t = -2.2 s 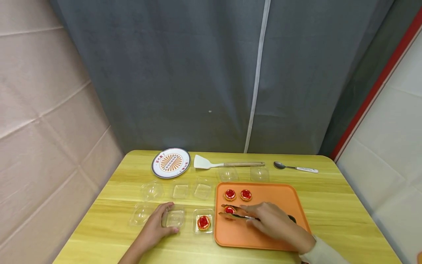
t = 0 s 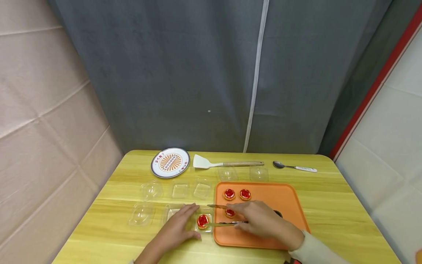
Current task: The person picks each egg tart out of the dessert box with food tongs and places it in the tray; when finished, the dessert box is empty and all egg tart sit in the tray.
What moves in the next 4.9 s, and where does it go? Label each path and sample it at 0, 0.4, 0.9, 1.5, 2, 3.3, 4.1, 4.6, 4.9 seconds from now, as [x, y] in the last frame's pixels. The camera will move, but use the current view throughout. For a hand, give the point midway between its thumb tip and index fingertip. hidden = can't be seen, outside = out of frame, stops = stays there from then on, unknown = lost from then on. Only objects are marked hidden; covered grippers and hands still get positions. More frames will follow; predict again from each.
metal food tongs: [237, 216] [231, 216] [222, 216] [221, 216] [218, 216] [242, 212] [269, 213] stops
egg tart with red topping: [203, 221] [203, 221] [203, 221] [201, 219] [200, 219] [223, 210] [250, 207] [249, 209] [249, 213]
right hand: [229, 218] [223, 219] [217, 220] [217, 220] [214, 221] [235, 216] [262, 214] [262, 216] [262, 219]

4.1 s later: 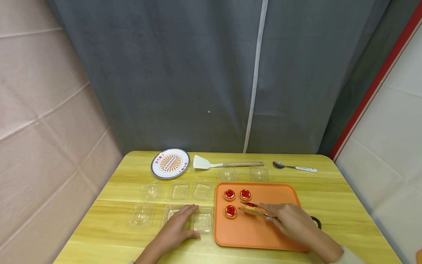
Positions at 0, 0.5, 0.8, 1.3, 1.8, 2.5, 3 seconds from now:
metal food tongs: [269, 213] [269, 214] [269, 217] [270, 219] [280, 208] [314, 206] [321, 213]
right hand: [263, 214] [262, 216] [263, 219] [265, 220] [278, 209] [315, 200] [324, 203]

